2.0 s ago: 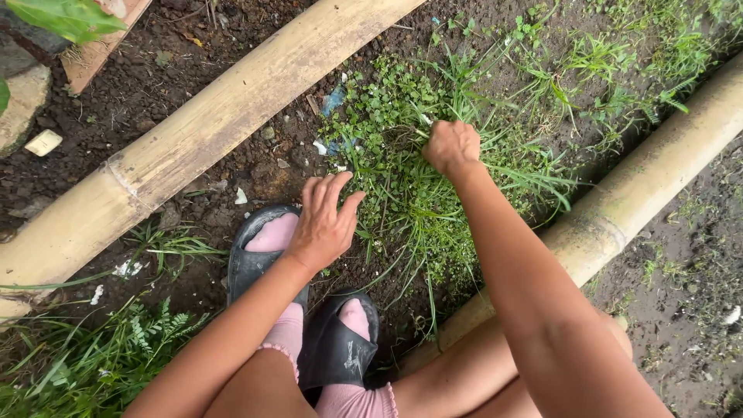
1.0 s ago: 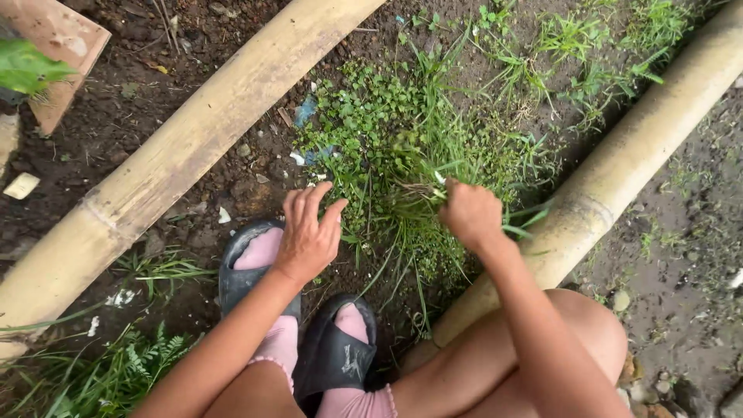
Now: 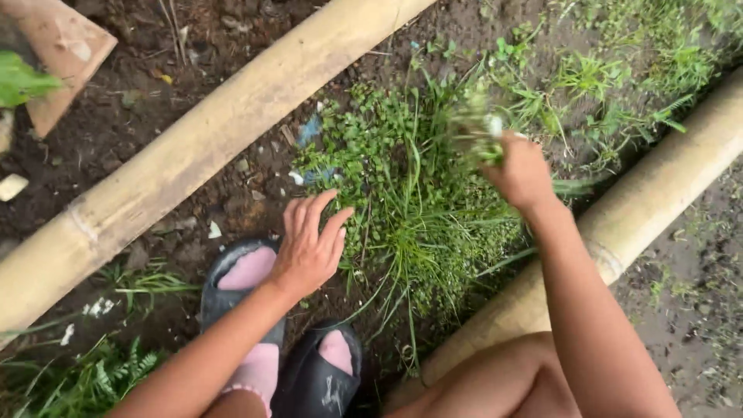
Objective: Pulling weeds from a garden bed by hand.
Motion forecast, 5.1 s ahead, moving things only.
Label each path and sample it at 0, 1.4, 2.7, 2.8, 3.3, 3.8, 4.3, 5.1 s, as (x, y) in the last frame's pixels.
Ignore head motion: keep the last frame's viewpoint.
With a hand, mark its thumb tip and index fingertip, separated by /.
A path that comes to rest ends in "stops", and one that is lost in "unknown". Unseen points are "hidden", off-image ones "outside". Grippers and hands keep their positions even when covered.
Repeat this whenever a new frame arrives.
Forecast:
large bunch of long grassy weeds: (478, 139) (467, 192) (435, 124) (431, 126) (414, 240) (391, 167) (394, 163) (401, 175)
left hand: (343, 235)/(347, 211) (294, 158)/(256, 49) (301, 157)/(261, 55) (300, 157)/(261, 56) (298, 155)/(260, 53) stops
right hand: (481, 169)/(489, 151) (504, 214)/(495, 180) (426, 105)/(406, 101) (431, 116)/(412, 110) (438, 242)/(422, 219) (416, 148)/(397, 121) (400, 135)/(400, 135) (445, 183)/(421, 160)

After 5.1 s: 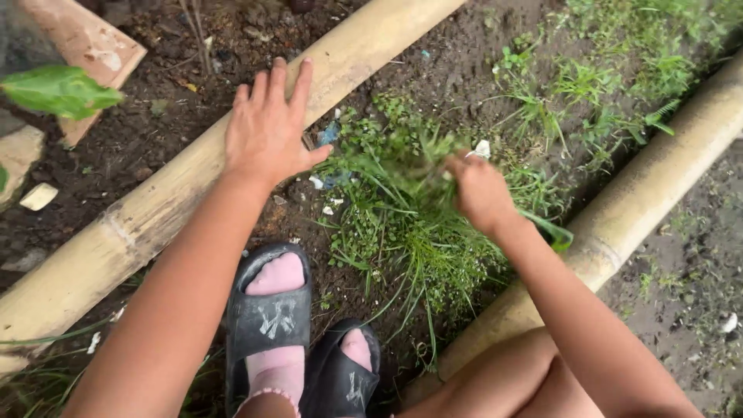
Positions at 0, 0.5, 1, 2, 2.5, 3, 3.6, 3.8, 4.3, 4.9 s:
large bunch of long grassy weeds: (427, 174) (362, 161) (372, 166) (400, 164) (546, 173) (381, 220) (372, 200) (375, 197) (400, 184) (502, 198)
left hand: (329, 149)/(301, 49) (329, 151)/(298, 52) (327, 151)/(297, 52) (328, 150)/(297, 53) (329, 152)/(300, 55) (324, 158)/(339, 130) (343, 166)/(335, 158) (356, 162)/(352, 154) (288, 148)/(276, 64) (283, 146)/(271, 66)
right hand: (470, 183)/(448, 160) (396, 171)/(367, 131) (387, 148)/(378, 129) (425, 174)/(422, 133) (546, 185)/(544, 157) (410, 204)/(377, 180) (381, 189)/(359, 153) (375, 191)/(368, 171) (425, 193)/(409, 151) (507, 210)/(501, 189)

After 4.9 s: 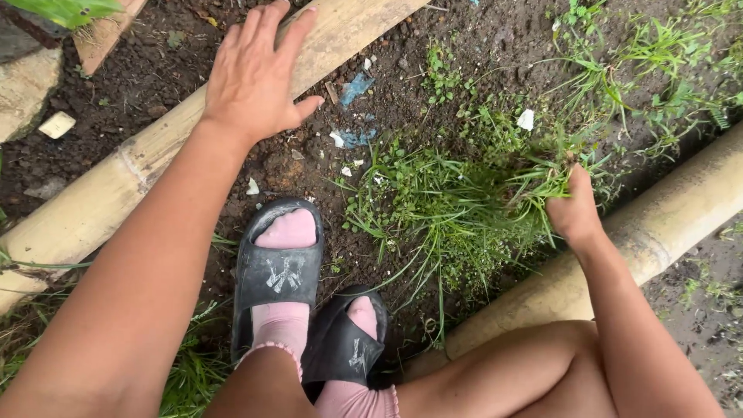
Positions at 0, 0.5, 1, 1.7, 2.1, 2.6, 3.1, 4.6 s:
large bunch of long grassy weeds: (541, 183) (563, 141) (376, 207) (422, 242) (395, 244) (367, 222) (479, 242) (421, 215)
left hand: (312, 103)/(306, 10) (315, 112)/(303, 12) (316, 109)/(299, 22) (317, 111)/(298, 24) (313, 112)/(296, 26) (318, 111)/(297, 24) (320, 107)/(303, 24) (373, 249)/(371, 245)
right hand: (545, 198)/(541, 174) (567, 147)/(584, 114) (380, 188)/(356, 165) (448, 240)/(436, 229) (409, 241)/(380, 214) (377, 210)/(364, 200) (510, 246)/(488, 222) (456, 222)/(452, 199)

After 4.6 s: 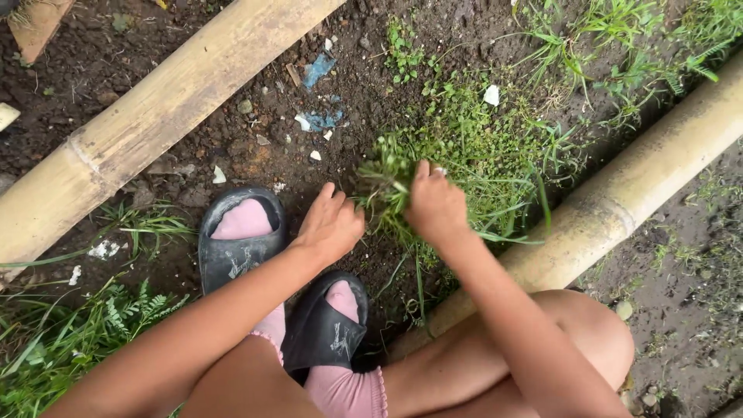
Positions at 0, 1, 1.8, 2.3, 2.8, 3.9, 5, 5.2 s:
large bunch of long grassy weeds: (397, 188) (402, 186) (414, 189) (417, 188) (424, 184) (433, 196) (505, 111) (599, 49)
left hand: (350, 225)/(348, 221) (351, 220)/(348, 219) (351, 226)/(349, 225) (351, 224)/(350, 224) (354, 220)/(350, 229) (385, 202)/(376, 212) (412, 54)/(408, 66) (423, 43)/(424, 57)
right hand: (432, 193)/(427, 171) (426, 199)/(425, 194) (433, 208)/(441, 184) (434, 205)/(442, 185) (435, 201)/(442, 187) (447, 207)/(451, 198) (527, 107)/(528, 111) (598, 52)/(595, 42)

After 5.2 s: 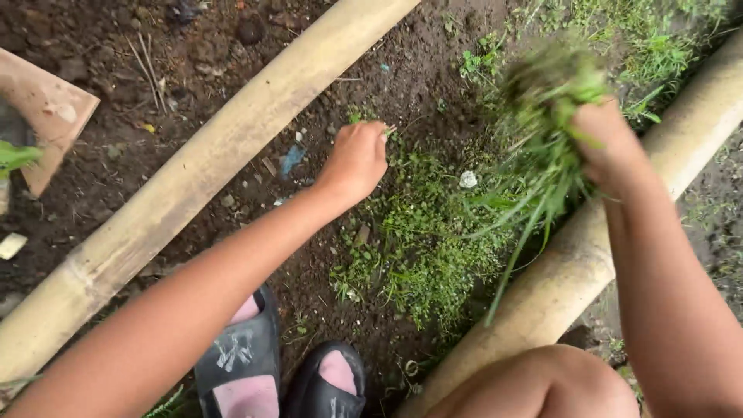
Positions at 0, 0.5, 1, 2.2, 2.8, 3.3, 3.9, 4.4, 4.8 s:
large bunch of long grassy weeds: (548, 110) (455, 109) (238, 92) hidden hidden hidden hidden hidden hidden
small bunch of green weeds: (633, 111) (633, 111) (633, 111) (633, 111) (633, 111) (633, 111) (633, 111) (610, 122) (561, 82)
left hand: (382, 137)/(386, 146) (384, 93)/(380, 101) (249, 86)/(254, 85) outside outside/(95, 390) (187, 342)/(193, 299) (349, 107)/(357, 12) (359, 111)/(363, 20) (359, 110)/(360, 19)
right hand: (548, 114)/(544, 105) (454, 117)/(461, 111) (262, 181)/(272, 95) (300, 231)/(276, 209) (278, 255)/(265, 240) (421, 256)/(407, 238) (572, 138)/(570, 125) (560, 143)/(561, 145) (454, 90)/(466, 93)

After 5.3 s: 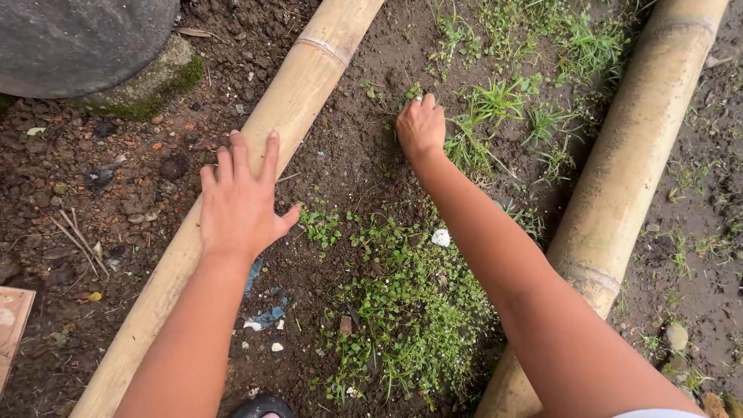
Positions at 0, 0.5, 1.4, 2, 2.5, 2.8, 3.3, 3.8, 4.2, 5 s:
small bunch of green weeds: (439, 135) (434, 204) (468, 151) (563, 144) (468, 131) (492, 110) (471, 156) (500, 125) (518, 120) (419, 288)
right hand: (406, 123)/(419, 116) (413, 198)/(414, 190) (452, 138)/(467, 139) (571, 142)/(571, 143) (463, 130)/(470, 127) (488, 113)/(494, 109) (483, 174)/(471, 161) (503, 139)/(508, 125) (520, 130)/(528, 120) (433, 296)/(438, 272)

